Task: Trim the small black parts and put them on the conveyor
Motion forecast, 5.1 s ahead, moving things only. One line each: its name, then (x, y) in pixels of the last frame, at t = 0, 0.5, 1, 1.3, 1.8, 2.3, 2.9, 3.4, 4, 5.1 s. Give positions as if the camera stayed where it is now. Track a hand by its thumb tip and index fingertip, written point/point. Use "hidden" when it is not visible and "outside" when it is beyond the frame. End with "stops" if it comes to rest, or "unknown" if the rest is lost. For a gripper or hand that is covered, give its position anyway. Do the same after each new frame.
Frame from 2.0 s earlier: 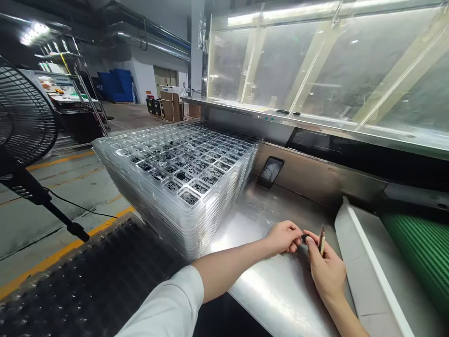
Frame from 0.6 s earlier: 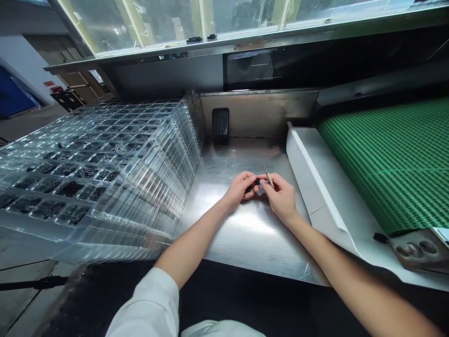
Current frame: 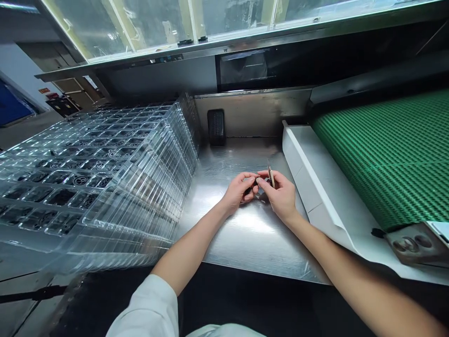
craft knife with cream handle: (271, 177) (265, 179) (261, 180) (263, 180) (264, 179) (262, 175) (259, 182) stops
small black plastic part: (255, 182) (252, 182) (255, 183) (254, 182) (250, 180) (246, 177) (241, 174) stops
left hand: (258, 176)/(257, 178) (255, 177)/(257, 176) (254, 182)/(253, 179) (264, 180)/(256, 180) (257, 176)/(255, 181) (249, 171)/(250, 172) (243, 168)/(243, 169) stops
right hand: (258, 179)/(258, 175) (256, 178)/(254, 175) (259, 183)/(252, 178) (259, 183)/(253, 178) (256, 179)/(254, 177) (260, 175)/(256, 177) (252, 179)/(259, 189) stops

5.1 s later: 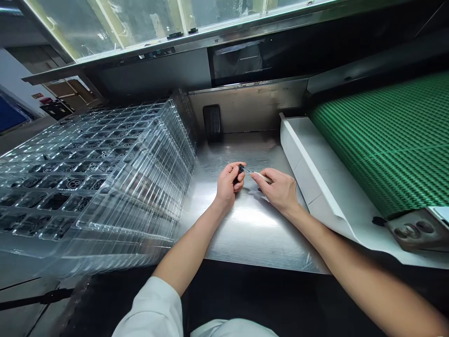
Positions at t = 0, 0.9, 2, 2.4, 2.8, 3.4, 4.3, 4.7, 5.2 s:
small black plastic part: (240, 169) hidden (252, 176) (252, 180) (251, 178) (252, 177) (239, 168) stops
left hand: (242, 164)/(244, 165) (257, 172)/(252, 173) (242, 172)/(241, 172) (256, 171)/(252, 180) (253, 171)/(250, 176) (254, 173)/(252, 172) (241, 164)/(239, 165) stops
right hand: (253, 174)/(259, 183) (256, 173)/(256, 181) (252, 174)/(251, 175) (253, 173)/(253, 179) (252, 175)/(249, 171) (254, 175)/(249, 171) (252, 173)/(255, 183) stops

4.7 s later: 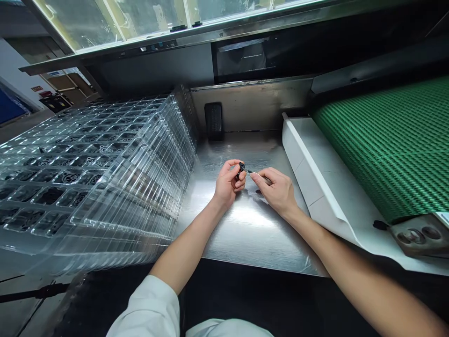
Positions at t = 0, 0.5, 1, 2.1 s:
craft knife with cream handle: (260, 176) (260, 175) (261, 175) (272, 169)
small black plastic part: (241, 168) (243, 168) (243, 168) (252, 173)
left hand: (243, 164)/(241, 164) (243, 164)/(242, 165) (244, 165)/(243, 165) (255, 171)/(253, 170)
right hand: (253, 173)/(257, 183) (254, 173)/(257, 183) (254, 173)/(258, 183) (264, 170)/(263, 177)

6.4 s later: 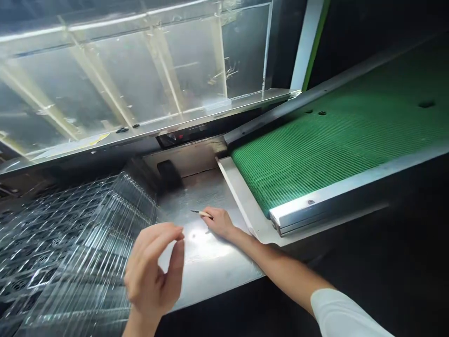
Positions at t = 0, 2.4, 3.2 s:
craft knife with cream handle: (203, 214) (211, 210) (211, 210)
small black plastic part: (322, 113) (292, 117) hidden
small black plastic part: (309, 111) hidden (274, 118)
left hand: (176, 240)/(179, 232) (209, 206)/(213, 209) (209, 205)/(213, 209)
right hand: (203, 215)/(203, 219) (306, 113)/(308, 117) (293, 119)/(291, 122)

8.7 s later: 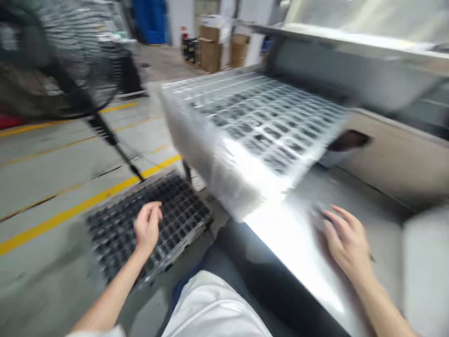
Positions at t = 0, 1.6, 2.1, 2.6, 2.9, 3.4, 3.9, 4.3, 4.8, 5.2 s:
craft knife with cream handle: hidden hidden (403, 235) (419, 239) (406, 242) (414, 245) (408, 241) (403, 239) (422, 244) (401, 241)
small black plastic part: hidden (367, 223) (380, 232) (388, 238) (374, 235) (380, 236) (385, 231) (385, 232) (375, 226) (373, 219)
small black plastic part: hidden hidden hidden (359, 226) (357, 231) (361, 234) (364, 230) (362, 234) (360, 229) (356, 224)
left hand: (158, 208)/(162, 206) (372, 229)/(359, 224) (404, 248)/(369, 231) (382, 226)/(376, 225) (392, 228)/(374, 231) (396, 236)/(385, 237) (394, 233)/(390, 232) (400, 236)/(382, 234) (390, 228)/(379, 226) (386, 219)/(377, 220)

